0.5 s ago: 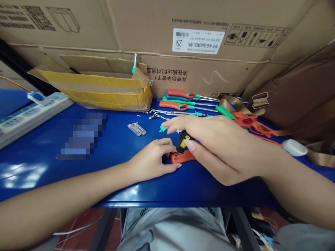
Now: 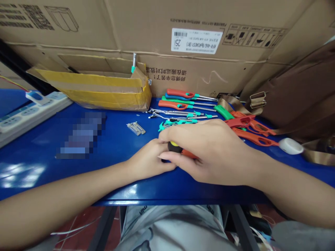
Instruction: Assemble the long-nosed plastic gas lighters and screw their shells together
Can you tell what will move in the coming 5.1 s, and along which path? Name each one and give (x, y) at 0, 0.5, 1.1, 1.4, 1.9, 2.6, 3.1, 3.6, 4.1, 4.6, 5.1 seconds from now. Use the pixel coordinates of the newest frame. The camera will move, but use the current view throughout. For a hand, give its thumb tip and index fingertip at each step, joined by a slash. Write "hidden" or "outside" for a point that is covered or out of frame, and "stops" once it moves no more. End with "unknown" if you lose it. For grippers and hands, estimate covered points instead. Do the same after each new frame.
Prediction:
black and yellow screwdriver: (174, 147) (183, 141) (189, 141) (189, 108) (176, 99) (166, 103) (143, 120) (152, 120) stops
orange long-nosed lighter: (188, 154) (189, 150) (178, 142) (181, 108) (171, 101) (180, 102) stops
red lighter shell half: (240, 121) (240, 121) (240, 121) (240, 121) (240, 121) (240, 121) (240, 121) (230, 119) (223, 119) (187, 140) (182, 145)
red lighter shell half: (240, 124) (240, 124) (240, 124) (240, 124) (240, 124) (240, 124) (240, 124) (229, 123) (223, 123) (188, 144) (181, 150)
left hand: (177, 160)/(178, 157) (173, 159)/(179, 152) (168, 146)/(174, 136) (169, 145)/(177, 131) (171, 152)/(177, 146) (171, 153)/(177, 150) (172, 155)/(177, 154) (172, 155)/(178, 153) (173, 152)/(179, 151) (175, 153)/(178, 128) (175, 156)/(180, 135)
right hand: (163, 156)/(158, 142) (162, 143)/(178, 148) (187, 148)/(186, 141) (186, 118)/(187, 115) (175, 107)/(176, 101) (162, 106)/(160, 99) (149, 122)/(140, 119) (192, 119)/(184, 112) (219, 122)/(217, 118) (188, 145)/(178, 135) (179, 152)/(175, 144)

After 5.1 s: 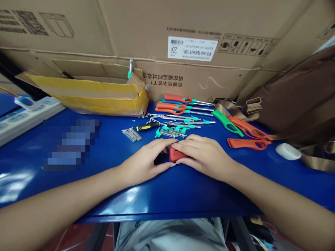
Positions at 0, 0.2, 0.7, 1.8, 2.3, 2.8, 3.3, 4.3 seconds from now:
red lighter shell half: (179, 153) (180, 150) (184, 152) (185, 149) (185, 149) (181, 143) stops
red lighter shell half: (178, 159) (179, 156) (185, 179) (190, 170) (187, 163) (184, 159) stops
metal nozzle with teal collar and wires: (195, 123) (195, 123) (195, 123) (193, 122) (197, 113) (222, 102) (216, 115) (194, 126)
left hand: (173, 164)/(178, 142) (173, 160)/(178, 140) (172, 158)/(177, 154) (174, 176)/(179, 166) (172, 170)/(176, 163) (171, 169)/(175, 158) (174, 162)/(172, 152) (165, 142)/(172, 136)
right hand: (177, 160)/(172, 151) (182, 156)/(172, 148) (177, 159)/(182, 158) (198, 123)/(196, 124) (212, 109)/(208, 110) (242, 97)/(240, 102) (239, 103)/(238, 107) (207, 116)/(210, 118)

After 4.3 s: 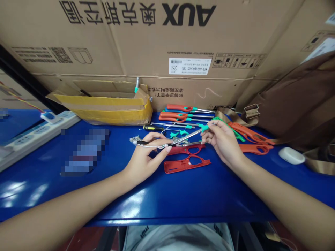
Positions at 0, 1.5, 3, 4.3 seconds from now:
red lighter shell half: (186, 165) (186, 165) (186, 165) (173, 162)
metal nozzle with teal collar and wires: (195, 133) (185, 148) (197, 134) (197, 134)
metal nozzle with black collar and wires: hidden hidden (211, 118) (193, 154)
left hand: (169, 148)/(175, 143) (173, 147)/(175, 147) (176, 118)/(182, 115) (168, 174)/(165, 165)
right hand: (207, 124)/(210, 125) (187, 151)/(187, 151) (218, 122)/(211, 120) (199, 155)/(192, 153)

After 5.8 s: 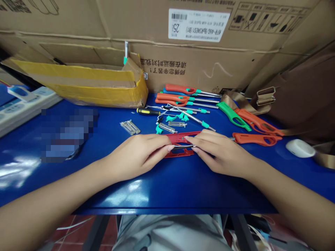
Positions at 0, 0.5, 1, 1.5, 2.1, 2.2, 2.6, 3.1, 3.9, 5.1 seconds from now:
metal nozzle with black collar and wires: (189, 146) (187, 149) (186, 155) (188, 150) (186, 154) (187, 153) (186, 153) (186, 155) (186, 155) (186, 160)
left hand: (171, 149)/(168, 153) (172, 153)/(175, 151) (176, 159)/(179, 155) (172, 155)/(176, 152) (175, 159)/(181, 155) (174, 157)/(179, 156) (174, 158)/(175, 160) (175, 160)/(178, 159) (177, 161)/(183, 153) (181, 164)/(182, 164)
right hand: (195, 151)/(184, 142) (194, 153)/(185, 146) (191, 159)/(180, 151) (195, 155)/(184, 149) (192, 157)/(182, 152) (193, 156)/(183, 151) (192, 157)/(183, 151) (191, 158)/(183, 152) (191, 158)/(179, 151) (185, 165)/(187, 162)

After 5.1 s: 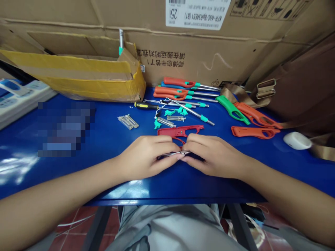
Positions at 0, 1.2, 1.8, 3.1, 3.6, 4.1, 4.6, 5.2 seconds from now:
metal nozzle with black collar and wires: (185, 153) (182, 151) (182, 155) (200, 143) (197, 149) (198, 145) (200, 140) (201, 140)
left hand: (179, 157)/(180, 157) (178, 152)/(181, 157) (180, 155)/(180, 161) (166, 141)/(168, 140) (164, 143)/(172, 138) (163, 145)/(172, 141) (172, 138)/(172, 141) (173, 141)/(171, 143)
right hand: (184, 157)/(185, 155) (186, 154)/(182, 153) (186, 156)/(185, 157) (192, 144)/(199, 146) (190, 151)/(196, 153) (192, 147)/(199, 149) (195, 141)/(199, 143) (195, 141)/(200, 141)

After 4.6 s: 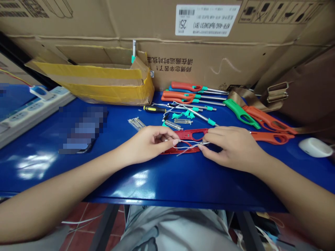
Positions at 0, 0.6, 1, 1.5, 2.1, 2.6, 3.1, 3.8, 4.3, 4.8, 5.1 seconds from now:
left hand: (180, 141)/(179, 144) (181, 144)/(179, 146) (178, 154)/(181, 144) (177, 148)/(178, 143) (173, 146)/(175, 144) (172, 147)/(174, 146) (174, 147)/(176, 148) (172, 146)/(175, 146) (170, 152)/(175, 145) (174, 153)/(178, 147) (175, 154)/(180, 147)
right hand: (202, 145)/(207, 146) (203, 144)/(207, 145) (203, 143)/(208, 144) (202, 145)/(207, 146) (199, 145)/(204, 147) (198, 149)/(202, 146) (197, 146)/(196, 146) (198, 144)/(194, 149) (196, 145)/(192, 149) (195, 147)/(197, 151) (197, 146)/(200, 151)

